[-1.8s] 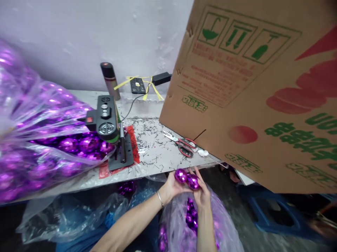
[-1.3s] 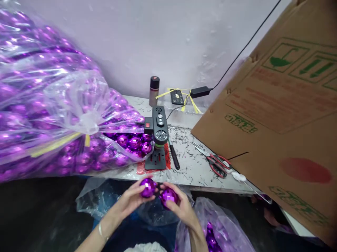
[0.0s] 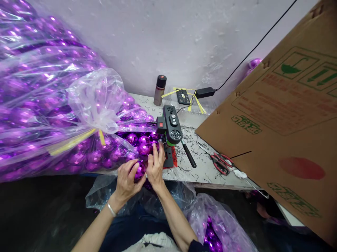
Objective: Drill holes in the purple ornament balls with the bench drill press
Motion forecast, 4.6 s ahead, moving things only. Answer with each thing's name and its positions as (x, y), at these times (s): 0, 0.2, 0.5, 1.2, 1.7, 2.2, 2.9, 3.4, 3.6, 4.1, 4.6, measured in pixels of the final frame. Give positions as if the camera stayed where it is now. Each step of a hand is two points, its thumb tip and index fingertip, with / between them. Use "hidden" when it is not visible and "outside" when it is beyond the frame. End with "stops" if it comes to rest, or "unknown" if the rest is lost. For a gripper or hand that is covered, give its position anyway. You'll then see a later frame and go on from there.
purple ornament ball: (139, 169) (141, 153) hidden hidden hidden hidden hidden hidden hidden hidden hidden
purple ornament ball: hidden hidden hidden hidden hidden hidden (149, 179) (153, 175) (152, 170) (159, 153) (165, 152)
large tied bag of purple balls: (55, 105) (55, 105) (52, 102) (53, 104) (46, 104) (33, 101) (55, 105) stops
left hand: (142, 170)/(141, 163) (145, 156)/(145, 147) (139, 140)/(130, 126) (125, 137)/(123, 134) (115, 131)/(112, 127) unknown
right hand: (147, 155)/(152, 142) (142, 152)/(147, 140) (137, 144)/(148, 134) (124, 145)/(140, 134) (115, 143)/(134, 132) (119, 147)/(135, 134) (146, 189)/(153, 171) (154, 184)/(159, 171) (156, 183)/(159, 171) (167, 194)/(164, 186) (190, 171)/(190, 162)

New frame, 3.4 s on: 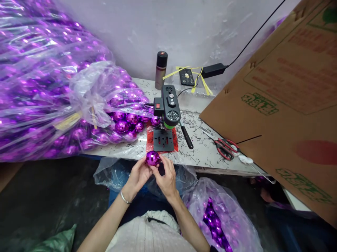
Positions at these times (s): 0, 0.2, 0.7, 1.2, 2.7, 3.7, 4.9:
purple ornament ball: (153, 158) (151, 154) (160, 138) (165, 137) (165, 137) hidden hidden
clear plastic bag: (146, 185) (146, 185) (146, 185) (146, 185) (146, 185) (147, 178) (138, 198)
black drill press lever: (187, 137) (187, 137) (187, 137) (187, 137) (183, 148) (185, 145) (187, 137)
left hand: (148, 157)/(152, 157) (149, 152)/(150, 152) (164, 140)/(159, 131) (170, 142)/(164, 132) (169, 142)/(164, 132) (150, 184)/(148, 174) (116, 220)/(119, 212)
right hand: (153, 166)/(159, 154) (155, 165)/(158, 154) (167, 176)/(164, 168) (190, 154)/(190, 145) (180, 144)/(174, 147) (181, 135)/(178, 136) (191, 250)/(185, 239)

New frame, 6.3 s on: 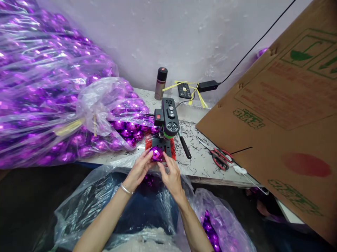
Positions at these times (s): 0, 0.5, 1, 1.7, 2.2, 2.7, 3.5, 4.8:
purple ornament ball: (156, 154) (159, 142) (162, 145) (162, 144) (162, 144) (157, 154) (154, 164) hidden
purple ornament ball: hidden hidden hidden hidden hidden hidden (149, 145) (163, 147)
black drill press lever: (185, 147) (185, 147) (185, 147) (180, 157) (179, 157) (187, 151) (184, 154) (184, 155)
left hand: (153, 152)/(155, 151) (161, 145)/(155, 139) (164, 151)/(160, 139) (165, 152)/(161, 140) (166, 151)/(162, 140) (162, 163)/(156, 148) (151, 147)/(148, 136) (165, 151)/(162, 140)
right hand: (159, 163)/(160, 152) (160, 178)/(156, 173) (180, 160)/(190, 147) (180, 152)/(173, 157) (179, 154)/(172, 157) (185, 141)/(178, 151) (182, 145)/(175, 153) (181, 148)/(174, 153)

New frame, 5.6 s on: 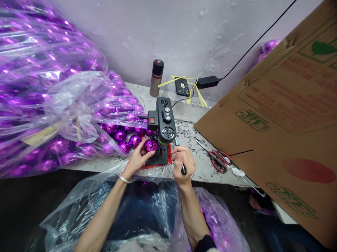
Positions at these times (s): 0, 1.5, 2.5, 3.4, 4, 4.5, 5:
purple ornament ball: (151, 146) (159, 149) (156, 153) (151, 177) stops
purple ornament ball: (135, 141) (135, 141) (135, 141) (150, 145) (158, 148) stops
black drill press lever: (182, 165) (177, 166) (187, 160) (186, 161) (185, 163) (177, 166) (173, 168)
left hand: (154, 151)/(150, 138) (161, 153)/(157, 143) (160, 158)/(157, 146) (153, 148)/(148, 138) (160, 153)/(156, 140) stops
right hand: (177, 154)/(171, 162) (176, 160)/(168, 163) (183, 148)/(175, 159) (182, 147)/(173, 158) (180, 152)/(173, 162) (176, 158)/(168, 162) (172, 160)/(166, 164)

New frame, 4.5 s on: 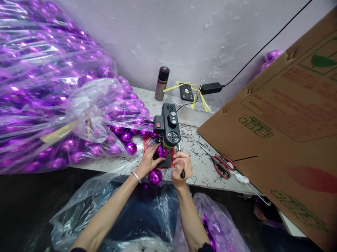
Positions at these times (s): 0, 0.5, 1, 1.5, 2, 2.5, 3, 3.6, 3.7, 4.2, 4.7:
purple ornament ball: (162, 150) (162, 152) (151, 177) (150, 208) hidden hidden hidden hidden hidden hidden hidden
purple ornament ball: (131, 148) (131, 148) (131, 148) (133, 148) (149, 151) (156, 151) (162, 151) stops
black drill press lever: (182, 169) (177, 170) (186, 167) (186, 167) (186, 168) (190, 164) (189, 164) (182, 168) (182, 168) (180, 168) (187, 168)
left hand: (164, 158)/(161, 144) (164, 157)/(161, 144) (147, 181)/(153, 171) (138, 148)/(132, 143) (153, 156)/(149, 143) (160, 153)/(156, 143) (164, 155)/(161, 144) stops
right hand: (180, 161)/(172, 165) (176, 163)/(170, 166) (184, 156)/(176, 164) (183, 157)/(174, 165) (183, 157)/(175, 165) (186, 152)/(178, 162) (185, 153)/(178, 163) (180, 161)/(172, 165) (180, 162)/(172, 165) (180, 163)/(172, 165) (186, 156)/(177, 164)

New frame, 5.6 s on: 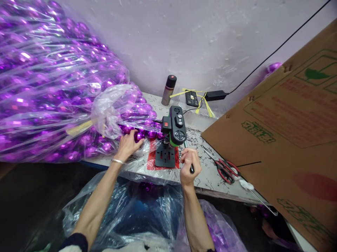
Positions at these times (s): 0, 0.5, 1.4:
purple ornament ball: (139, 137) (160, 149) (168, 151)
black drill press lever: (191, 165) (196, 159) (194, 163)
left hand: (143, 139)/(137, 130) (161, 149)/(158, 144) (169, 157)/(167, 145)
right hand: (189, 154)/(180, 162) (193, 147)/(185, 158) (190, 152)/(183, 160)

